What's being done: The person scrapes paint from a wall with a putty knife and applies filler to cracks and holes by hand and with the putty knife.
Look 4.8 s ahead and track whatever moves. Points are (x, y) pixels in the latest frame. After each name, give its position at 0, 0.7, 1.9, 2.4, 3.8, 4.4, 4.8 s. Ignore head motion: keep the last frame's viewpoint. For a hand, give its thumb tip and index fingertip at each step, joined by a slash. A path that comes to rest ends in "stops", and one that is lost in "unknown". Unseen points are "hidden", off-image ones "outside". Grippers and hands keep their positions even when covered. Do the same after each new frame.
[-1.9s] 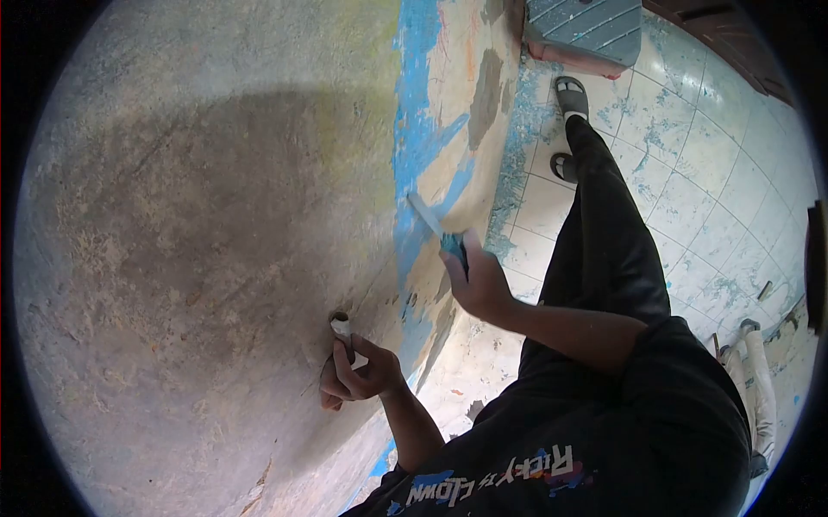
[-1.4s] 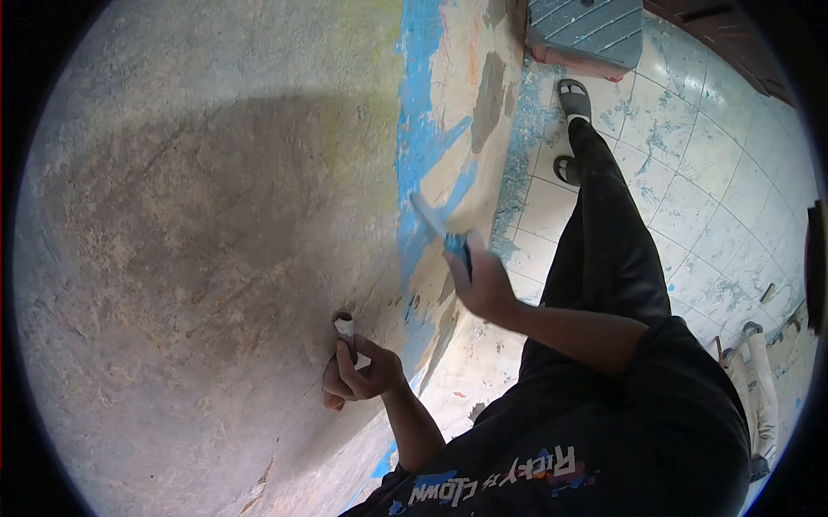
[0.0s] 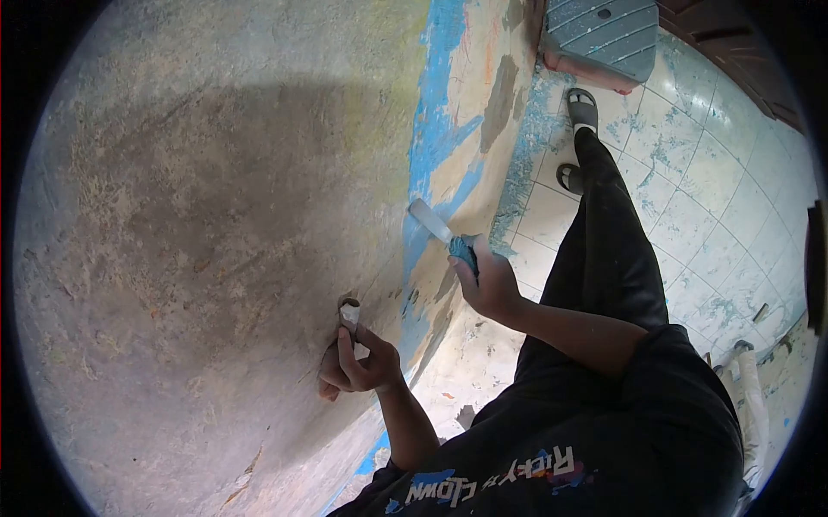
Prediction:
putty knife with teal handle: (450, 239) (447, 231) (512, 160) (593, 138) hidden hidden hidden
right hand: (455, 261)/(467, 253) (447, 251)/(463, 249) (507, 165)/(517, 163) (588, 149)/(599, 152) unknown

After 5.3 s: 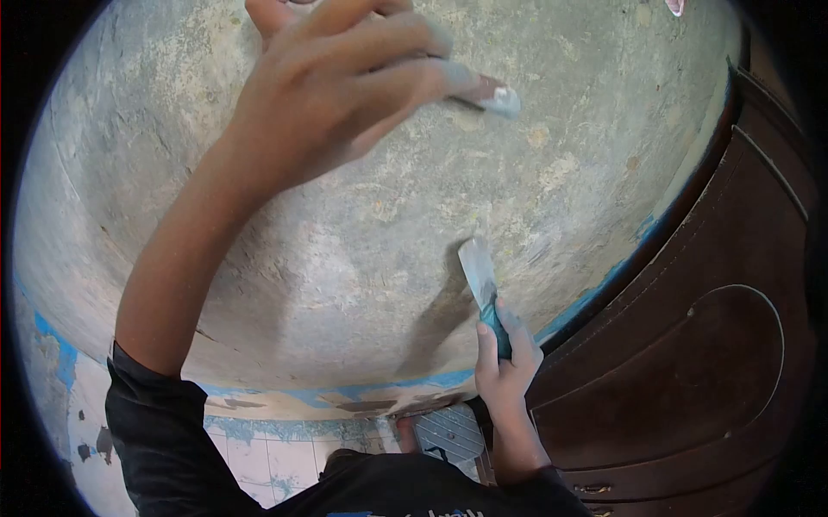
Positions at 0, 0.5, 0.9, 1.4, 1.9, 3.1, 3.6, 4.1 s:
putty knife with teal handle: (486, 301) (485, 299) (481, 286) (456, 294) (424, 281) (404, 287) (355, 300) (342, 275)
brown scraper with white filler on tip: (437, 78) (445, 94) (445, 96) (439, 89) (367, 101) (221, 224) (203, 281) (209, 289)
left hand: (422, 91)/(465, 86) (416, 97)/(459, 100) (415, 105)/(455, 110) (424, 96)/(452, 103) (349, 114)/(395, 110) (210, 235)/(205, 228) (205, 288)/(192, 284) (209, 290)/(200, 291)
right hand: (484, 324)/(498, 301) (480, 325)/(496, 300) (476, 316)/(494, 291) (451, 323)/(470, 294) (422, 316)/(439, 282) (410, 319)/(415, 283) (368, 327)/(366, 289) (356, 301)/(350, 258)

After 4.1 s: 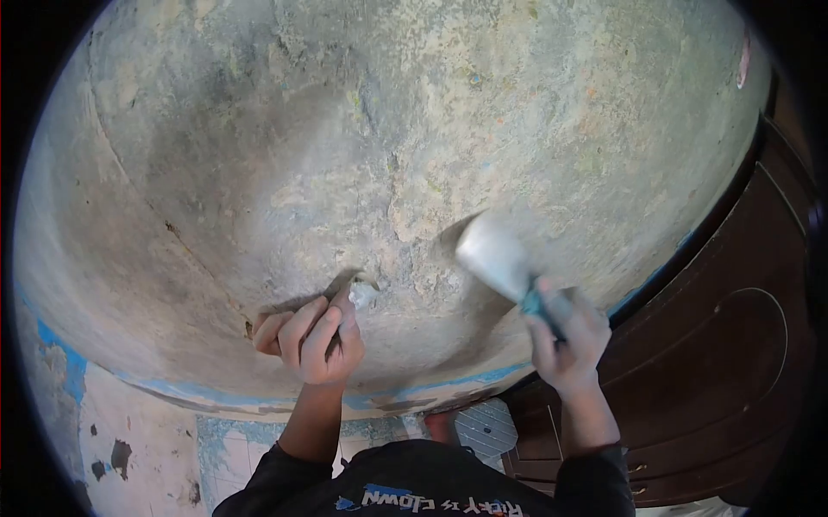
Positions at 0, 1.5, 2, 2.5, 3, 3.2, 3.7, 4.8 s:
putty knife with teal handle: (524, 287) (566, 268) (555, 276) (548, 274) (523, 274) (519, 265) (538, 251) (470, 265)
left hand: (338, 307)/(335, 310) (348, 321)/(341, 321) (348, 319)/(343, 318) (348, 316)/(345, 317) (348, 320)/(340, 319) (347, 318)/(340, 319) (347, 317)/(341, 318) (355, 307)/(354, 310)
right hand: (530, 311)/(545, 273) (555, 304)/(574, 266) (549, 304)/(572, 265) (548, 304)/(568, 265) (521, 309)/(540, 264) (514, 302)/(538, 255) (524, 291)/(551, 243) (484, 298)/(488, 245)

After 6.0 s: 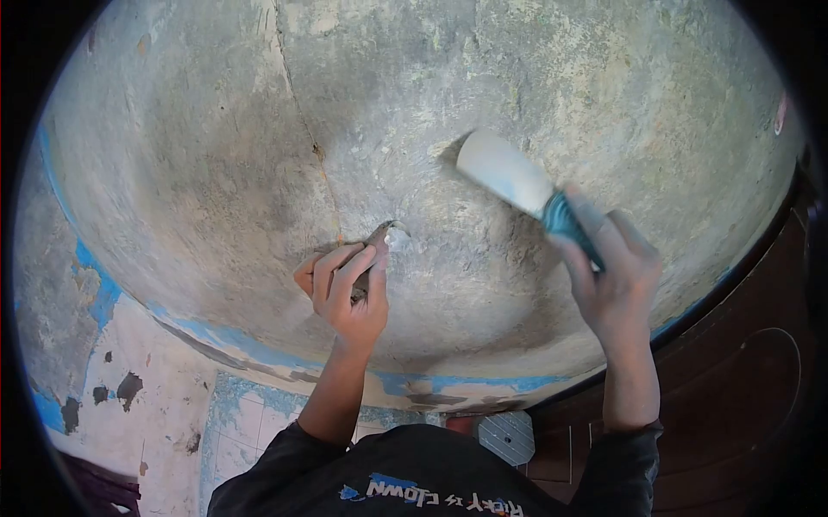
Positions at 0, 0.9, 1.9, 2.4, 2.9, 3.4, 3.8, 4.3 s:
putty knife with teal handle: (546, 206) (522, 224) (581, 230) (602, 323) (565, 393) (547, 407) (549, 410) (553, 415)
brown scraper with white filler on tip: (375, 251) (375, 248) (384, 217) (466, 130) (517, 190) (488, 128) (516, 174) (515, 175)
left hand: (378, 256)/(373, 251) (375, 259)/(369, 249) (379, 231)/(378, 213) (458, 159)/(481, 140) (498, 191)/(523, 182) (473, 152)/(508, 138) (499, 179)/(536, 167) (510, 189)/(548, 181)
right hand: (556, 242)/(569, 186) (541, 263)/(545, 207) (578, 261)/(605, 222) (600, 346)/(615, 328) (563, 412)/(576, 395) (547, 426)/(558, 409) (548, 430)/(557, 412) (552, 431)/(563, 415)

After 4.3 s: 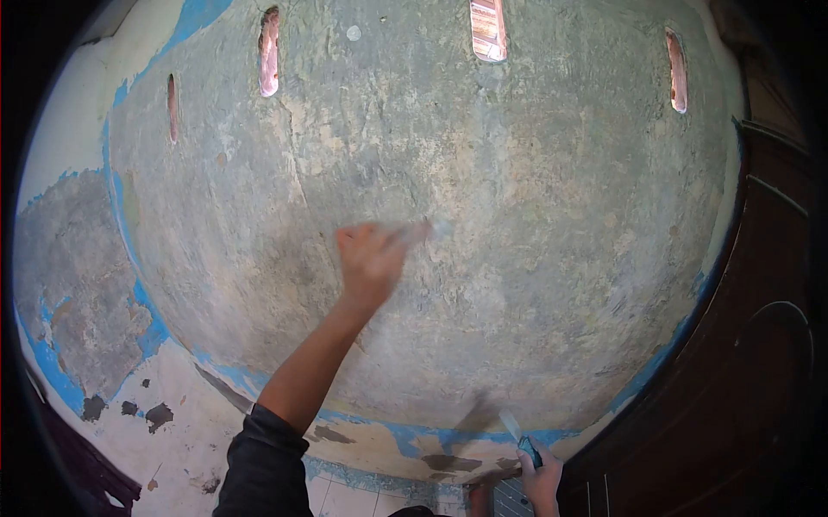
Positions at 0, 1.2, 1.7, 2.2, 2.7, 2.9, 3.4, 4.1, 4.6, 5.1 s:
putty knife with teal handle: (521, 439) (403, 339) (326, 299) (320, 294) (325, 297) (327, 297) (323, 291) (327, 314) (311, 310) (318, 312)
brown scraper with white filler on tip: (408, 235) (277, 228) stops
left hand: (409, 244)/(426, 235) (275, 233)/(277, 224) stops
right hand: (521, 455)/(532, 441) (402, 361)/(419, 344) (328, 319)/(332, 299) (319, 311)/(326, 298) (320, 314)/(330, 303) (322, 316)/(331, 305) (319, 309)/(327, 298) (322, 334)/(328, 321) (311, 328)/(314, 311) (315, 329)/(322, 316)

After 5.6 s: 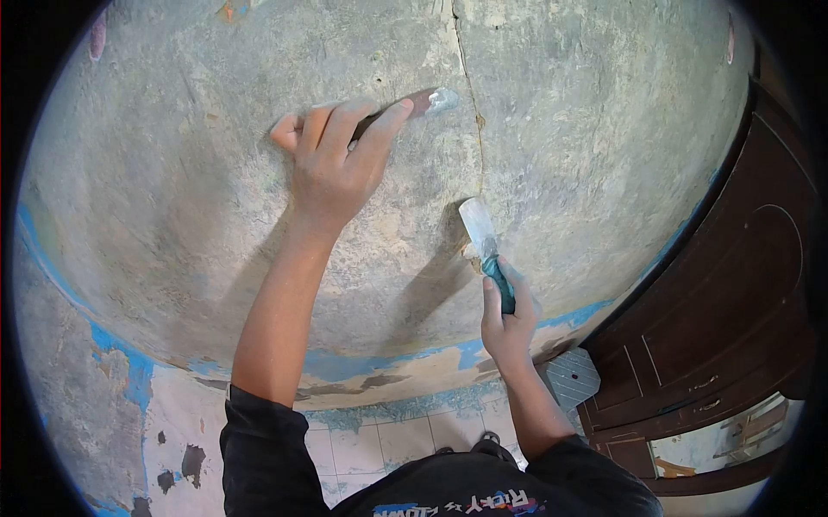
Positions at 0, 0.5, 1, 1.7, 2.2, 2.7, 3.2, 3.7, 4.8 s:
putty knife with teal handle: (488, 257) (484, 251) (486, 249) (486, 247) (508, 323) (559, 331) (558, 313) (560, 306) (538, 264)
brown scraper with white filler on tip: (401, 110) (400, 108) (399, 108) (398, 110) (419, 152) (482, 216) (484, 245) (495, 244) (449, 298)
left hand: (389, 125)/(406, 109) (384, 124)/(406, 108) (378, 122)/(404, 106) (384, 125)/(401, 109) (412, 156)/(427, 147) (481, 226)/(496, 215) (479, 255)/(488, 243) (489, 256)/(496, 241) (446, 309)/(447, 294)
right hand: (490, 283)/(499, 262) (487, 276)/(495, 257) (488, 272)/(496, 253) (488, 270)/(495, 251) (513, 340)/(519, 321) (561, 348)/(567, 333) (564, 331)/(564, 314) (570, 317)/(559, 307) (552, 272)/(542, 267)

